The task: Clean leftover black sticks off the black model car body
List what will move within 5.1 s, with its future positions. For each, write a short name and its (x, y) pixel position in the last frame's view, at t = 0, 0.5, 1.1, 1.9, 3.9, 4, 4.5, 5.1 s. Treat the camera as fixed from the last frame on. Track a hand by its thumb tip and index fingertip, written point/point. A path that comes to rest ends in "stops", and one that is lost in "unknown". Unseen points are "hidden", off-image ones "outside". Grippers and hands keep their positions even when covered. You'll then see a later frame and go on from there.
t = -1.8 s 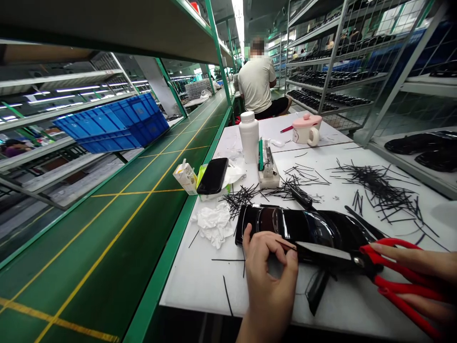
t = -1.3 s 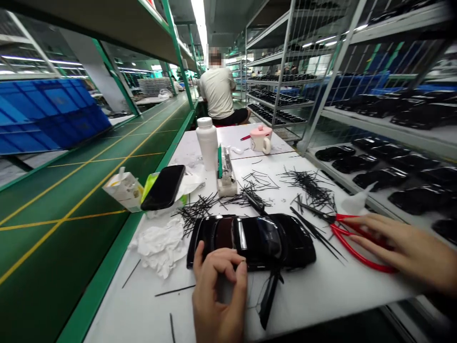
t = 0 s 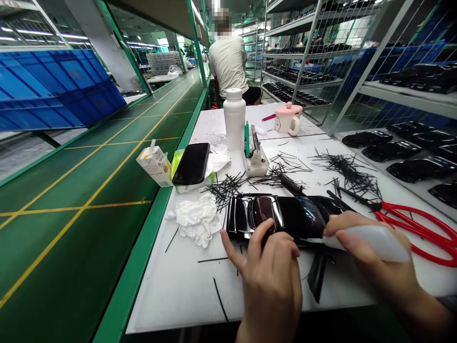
translucent glue squeeze bottle: (371, 243) (407, 243) (357, 246) (349, 249) (410, 182) stops
black tweezers: (341, 202) (341, 202) (341, 202) (341, 202) (341, 202) (341, 202) (448, 170) (440, 218)
left hand: (280, 250)/(298, 261) (291, 243)/(299, 262) (269, 251)/(290, 263) (269, 247)/(287, 262) (279, 228)/(283, 240) (281, 224)/(288, 237) (278, 227)/(287, 244) (288, 234)/(299, 243)
right hand: (331, 230)/(328, 246) (370, 231)/(350, 239) (320, 237)/(322, 246) (315, 243)/(314, 248) (403, 189)/(412, 186) (377, 209)/(382, 206) (396, 194)/(393, 169) (360, 234)/(363, 222)

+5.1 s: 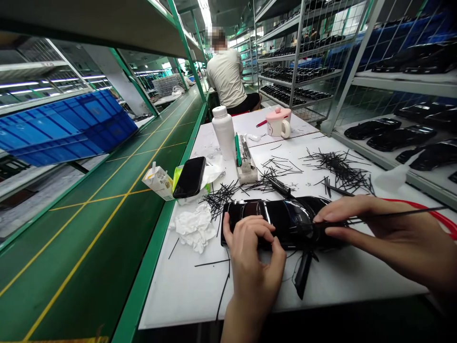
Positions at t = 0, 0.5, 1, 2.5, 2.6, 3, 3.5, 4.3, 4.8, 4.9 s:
black tweezers: (378, 217) (368, 217) (372, 224) hidden (380, 242) (350, 228) (361, 194) (348, 208) (359, 233) (361, 234)
left hand: (268, 238)/(273, 245) (272, 245)/(272, 245) (273, 243)/(282, 254) (276, 248)/(277, 247) (276, 246)/(274, 242) (276, 238)/(270, 232) (277, 242)/(275, 239) (273, 237)/(266, 237) (277, 236)/(266, 230) (278, 237)/(266, 230)
right hand: (327, 234)/(327, 223) (324, 232)/(327, 230) (328, 239)/(333, 233) unknown

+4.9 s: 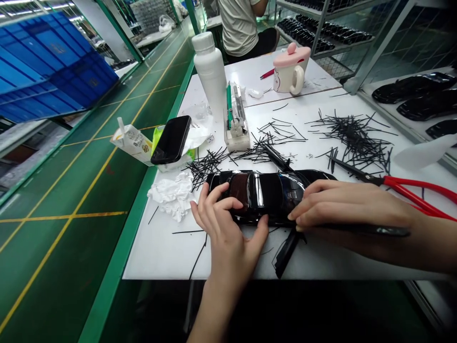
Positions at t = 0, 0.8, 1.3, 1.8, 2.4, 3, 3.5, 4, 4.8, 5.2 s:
black tweezers: (355, 229) (356, 230) (355, 234) (332, 224) (348, 207) (333, 218) (333, 219) (327, 221) outside (341, 189)
left hand: (257, 215)/(242, 209) (257, 216)/(245, 212) (258, 216)/(245, 211) (259, 216)/(246, 211) (257, 216)/(244, 212) (257, 216)/(244, 212) (257, 216)/(244, 212) (257, 216)/(244, 212) (248, 218)/(242, 215) (243, 222)/(239, 219)
right hand: (312, 232)/(304, 239) (310, 234)/(295, 241) (310, 236)/(298, 243) (285, 226)/(288, 231) (296, 220)/(299, 229) (293, 224)/(294, 231) (290, 225)/(291, 231) (291, 223)/(292, 232) (390, 132)/(391, 144) (283, 149)/(292, 150)

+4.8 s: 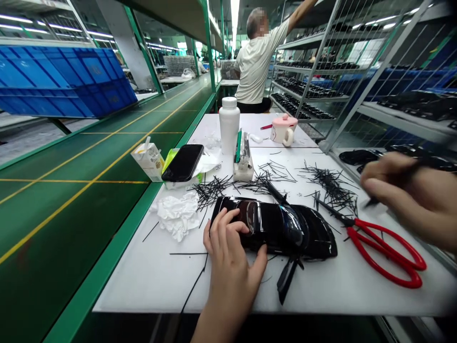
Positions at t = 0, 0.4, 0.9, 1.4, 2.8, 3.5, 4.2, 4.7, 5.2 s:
black model car body: (275, 228) (275, 228) (275, 228) (275, 228) (275, 228) (275, 228) hidden hidden (241, 237)
black tweezers: (403, 177) (327, 222) (327, 222) (327, 222) (327, 222) (327, 222) (327, 222) (327, 222) (324, 199)
thin metal pick: hidden hidden (239, 150) (289, 168) (285, 240) (242, 148) hidden hidden hidden
left hand: (253, 242)/(250, 237) (247, 246)/(247, 240) (247, 251)/(252, 234) (252, 251)/(263, 222) (263, 273)/(255, 228) (244, 253)/(233, 224) unknown
right hand: (355, 184)/(357, 193) (283, 186)/(289, 187) (236, 145)/(247, 153) (295, 146)/(303, 160) (291, 234)/(296, 244) (236, 156)/(239, 151) unknown

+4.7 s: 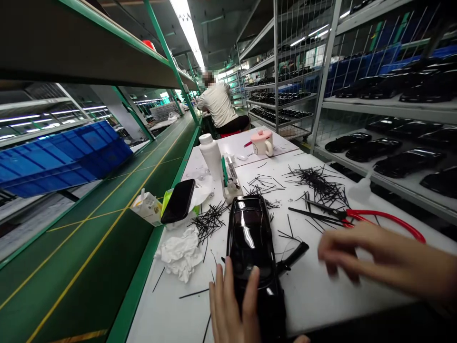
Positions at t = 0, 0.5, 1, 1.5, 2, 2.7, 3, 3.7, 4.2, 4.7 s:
black model car body: hidden (245, 261) (240, 277) (241, 279) (241, 278) (244, 268) (253, 262) (252, 251) stops
black tweezers: (316, 215) (310, 202) (304, 225) (297, 245) (299, 263) (292, 227) (302, 233) (324, 222) (306, 216) (305, 218)
right hand: (322, 244)/(322, 255) (317, 212)/(326, 214) (282, 236)/(278, 236) (281, 239)/(277, 246) (284, 244)/(274, 252) (278, 243)/(277, 245) (292, 251)/(288, 253) (312, 245)/(304, 245) (314, 219)/(327, 220) (291, 199)/(291, 204)

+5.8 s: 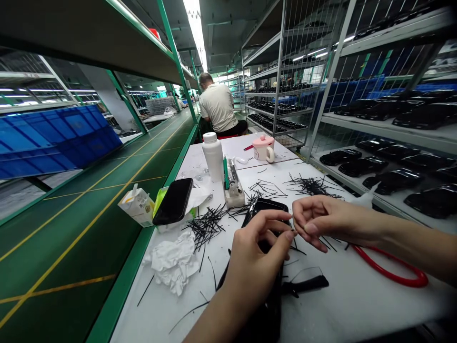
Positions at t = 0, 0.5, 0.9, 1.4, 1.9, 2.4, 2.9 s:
short thin black stick: (293, 229) (299, 235) (299, 257) (295, 255) (292, 253) (302, 247) (303, 246)
left hand: (293, 235)/(292, 222) (295, 237)/(295, 230) (289, 257)/(298, 262) (285, 273)/(288, 284) (286, 259)/(290, 264) (295, 246)/(293, 249) (291, 250)/(295, 252)
right hand: (304, 236)/(304, 232) (300, 238)/(301, 236) (303, 265)/(311, 271) (298, 277)/(294, 286) (302, 269)/(305, 277) (312, 246)/(309, 243) (306, 245)/(304, 245)

